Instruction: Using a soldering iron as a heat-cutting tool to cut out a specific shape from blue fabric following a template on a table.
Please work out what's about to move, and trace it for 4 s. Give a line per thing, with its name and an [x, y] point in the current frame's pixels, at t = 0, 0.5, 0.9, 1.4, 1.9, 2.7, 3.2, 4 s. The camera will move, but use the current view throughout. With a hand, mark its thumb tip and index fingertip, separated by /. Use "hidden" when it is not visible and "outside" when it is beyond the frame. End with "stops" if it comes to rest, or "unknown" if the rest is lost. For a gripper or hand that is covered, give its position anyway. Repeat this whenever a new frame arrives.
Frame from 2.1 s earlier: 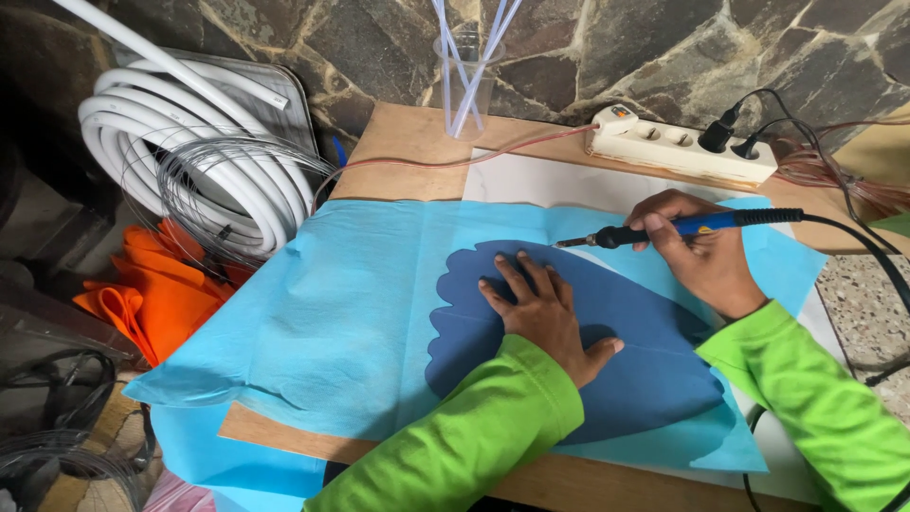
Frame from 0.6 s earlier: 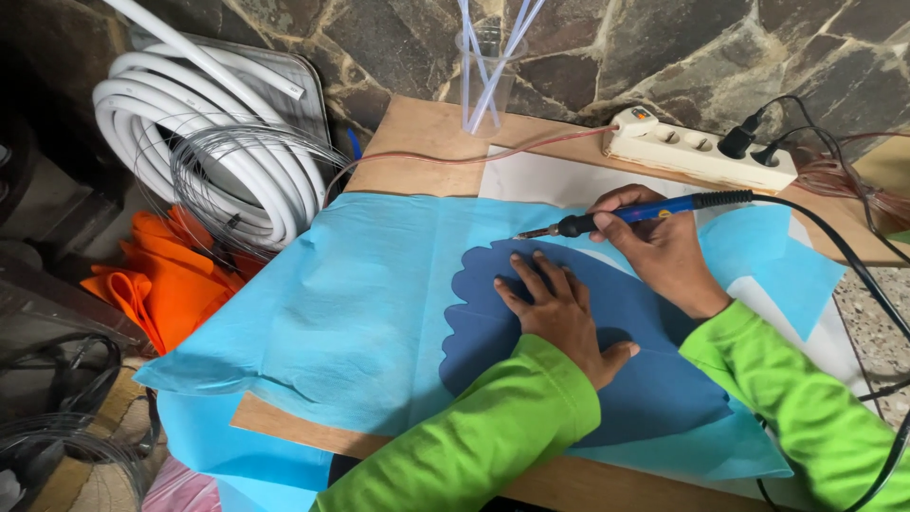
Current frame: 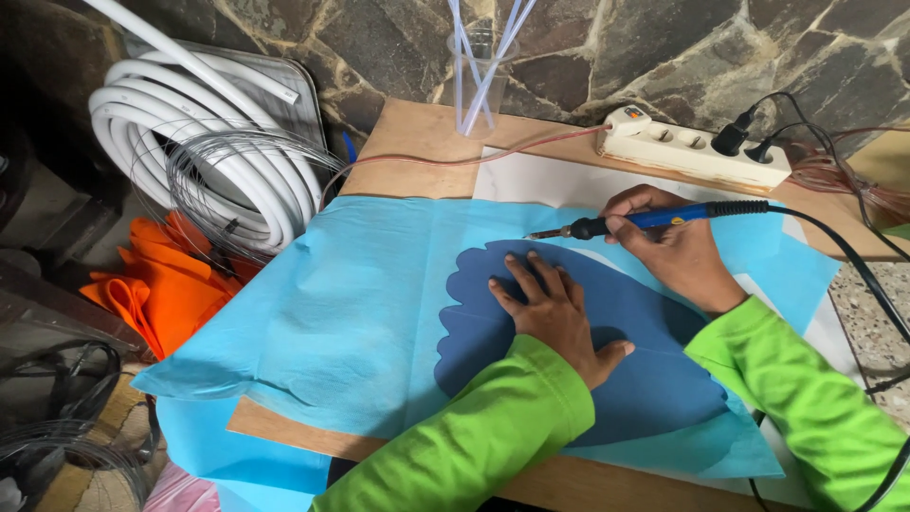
blue and black soldering iron: [651, 219] [661, 221] [677, 232] [699, 238] [716, 244] [596, 233] [655, 184] [600, 192]
left hand: [628, 348]/[560, 271] [628, 348]/[560, 270] [631, 345]/[557, 267] [631, 345]/[557, 267] [630, 345]/[557, 268] [615, 346]/[558, 272] [591, 347]/[540, 272] [588, 342]/[542, 271]
right hand: [606, 220]/[608, 215] [611, 222]/[613, 220] [635, 229]/[638, 234] [653, 235]/[655, 243] [668, 242]/[668, 246] [576, 232]/[570, 223] [631, 187]/[599, 169] [570, 188]/[567, 198]

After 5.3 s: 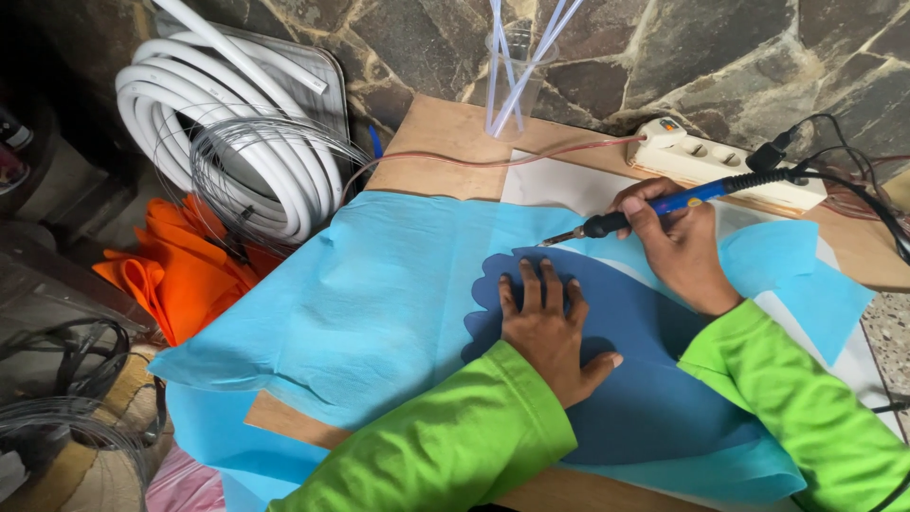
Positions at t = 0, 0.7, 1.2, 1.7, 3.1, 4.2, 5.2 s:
blue and black soldering iron: [665, 203] [638, 217] [636, 219] [637, 221] [630, 230] [605, 229] [742, 282]
right hand: [628, 199]/[624, 208] [595, 212]/[595, 219] [592, 215]/[593, 221] [595, 216]/[597, 223] [587, 225]/[591, 231] [565, 225]/[568, 230] [708, 279]/[684, 243]

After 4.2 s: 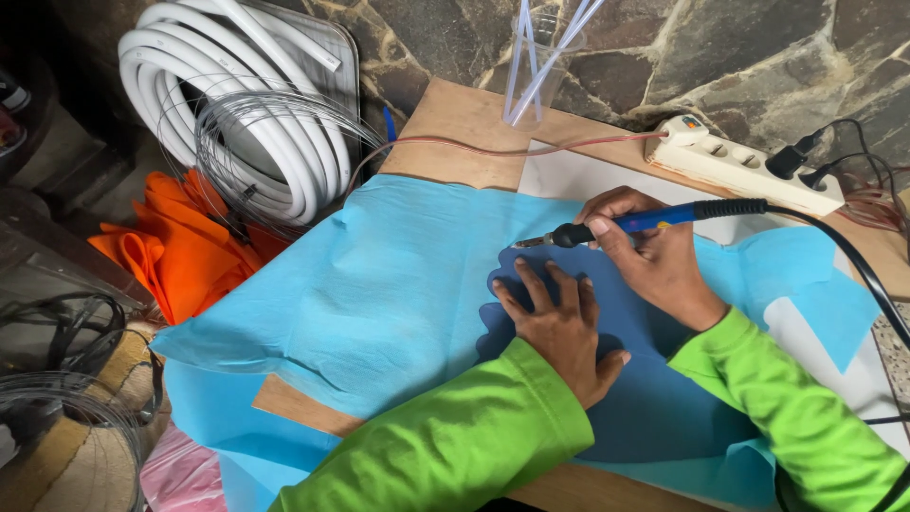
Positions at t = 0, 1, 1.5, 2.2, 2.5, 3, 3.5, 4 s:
blue and black soldering iron: [637, 223] [786, 283] [889, 359] [681, 266] [674, 261] [672, 259] [658, 253] [646, 257]
dark blue scalloped template: [613, 354] [628, 350] [639, 359] [621, 366] stops
left hand: [620, 356]/[583, 283] [637, 361]/[594, 280] [650, 373]/[604, 290] [622, 374]/[594, 301] [618, 374]/[594, 302] [618, 374]/[591, 302] stops
right hand: [595, 217]/[597, 223] [753, 279]/[726, 241] [847, 358]/[810, 306] [633, 258]/[642, 252] [630, 250]/[634, 250] [631, 252]/[636, 253] [611, 245]/[616, 249] [599, 246]/[603, 250]

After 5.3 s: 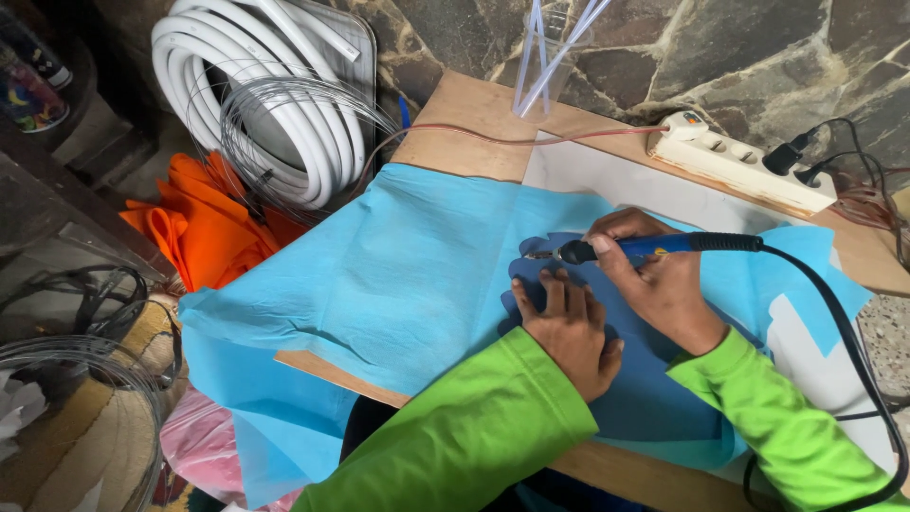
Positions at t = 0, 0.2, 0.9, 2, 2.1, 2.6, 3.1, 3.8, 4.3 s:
blue and black soldering iron: [643, 246] [634, 249] [642, 237] [636, 253] [635, 253] [629, 256] [626, 265] [633, 271] [648, 274]
left hand: [614, 351]/[585, 291] [614, 350]/[585, 291] [614, 348]/[586, 291] [615, 363]/[585, 294] [616, 363]/[585, 296] [617, 363]/[587, 299] [615, 363]/[590, 313] stops
right hand: [594, 229]/[598, 246] [588, 230]/[593, 245] [597, 217]/[599, 231] [586, 233]/[592, 250] [584, 235]/[592, 252] [579, 239]/[587, 257] [576, 250]/[581, 263] [583, 263]/[583, 269] [596, 266]/[599, 274]

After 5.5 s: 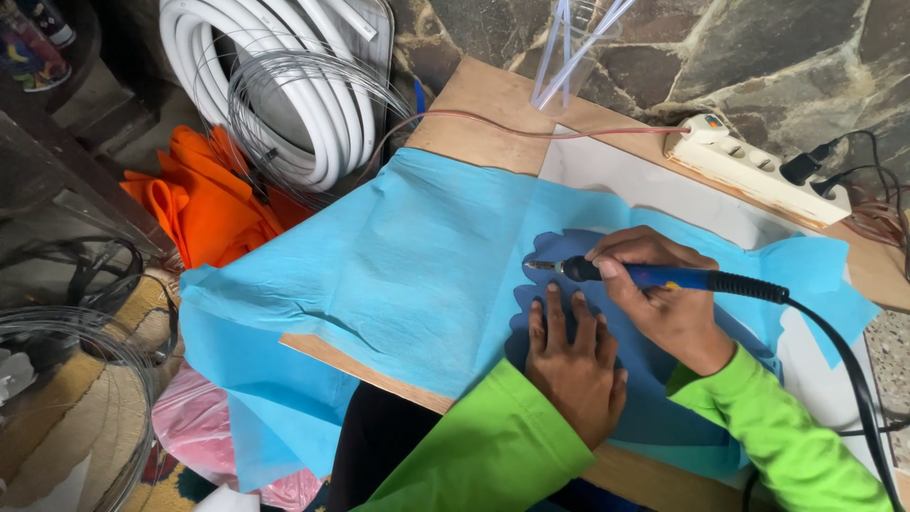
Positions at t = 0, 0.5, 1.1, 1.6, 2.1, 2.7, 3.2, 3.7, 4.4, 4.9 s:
blue and black soldering iron: [654, 276] [657, 259] [666, 255] [660, 272] [674, 277] [679, 275] [668, 277] [660, 278] [671, 271] [683, 268]
left hand: [626, 372]/[602, 318] [625, 373]/[600, 317] [622, 375]/[598, 317] [620, 388]/[597, 325] [623, 388]/[600, 333] stops
right hand: [602, 260]/[602, 267] [612, 242]/[608, 252] [619, 240]/[618, 251] [610, 259]/[609, 264] [620, 264]/[622, 279] [623, 262]/[621, 274] [613, 264]/[610, 276] [604, 268]/[602, 277] [615, 260]/[613, 271] [625, 258]/[624, 269]

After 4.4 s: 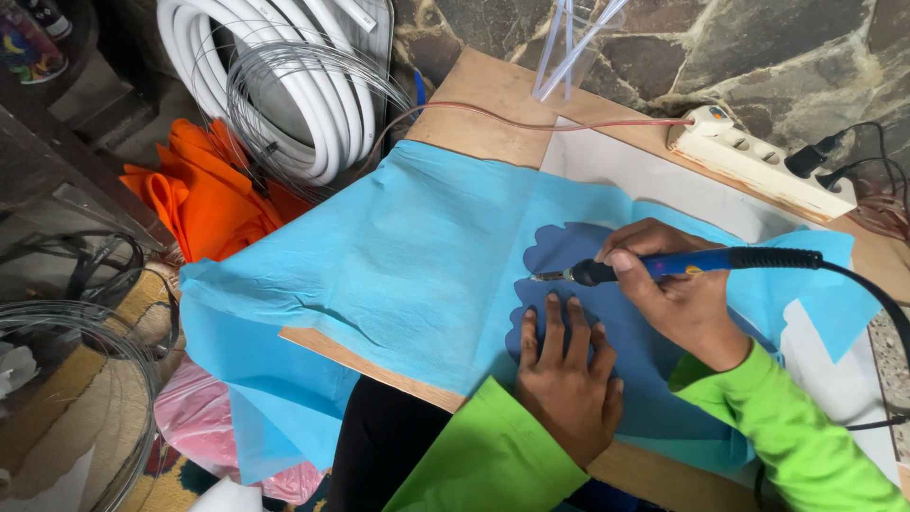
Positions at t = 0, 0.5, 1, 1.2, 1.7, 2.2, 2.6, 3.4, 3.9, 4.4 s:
blue and black soldering iron: [673, 265] [685, 261] [675, 266] [683, 264] [683, 268] [664, 283] [663, 288] [668, 291] [677, 292] [665, 301]
left hand: [622, 384]/[601, 330] [622, 384]/[601, 329] [621, 383]/[601, 330] [621, 383]/[600, 330] [622, 385]/[600, 329] [621, 381]/[598, 325] [621, 382]/[597, 327] [614, 393]/[593, 332] [613, 394]/[599, 351] [610, 390]/[598, 350]
right hand: [616, 253]/[613, 265] [626, 251]/[625, 262] [620, 255]/[622, 268] [624, 251]/[632, 269] [624, 255]/[631, 270] [604, 268]/[607, 279] [601, 274]/[604, 284] [605, 278]/[610, 292] [610, 280]/[615, 295] [600, 283]/[606, 297]

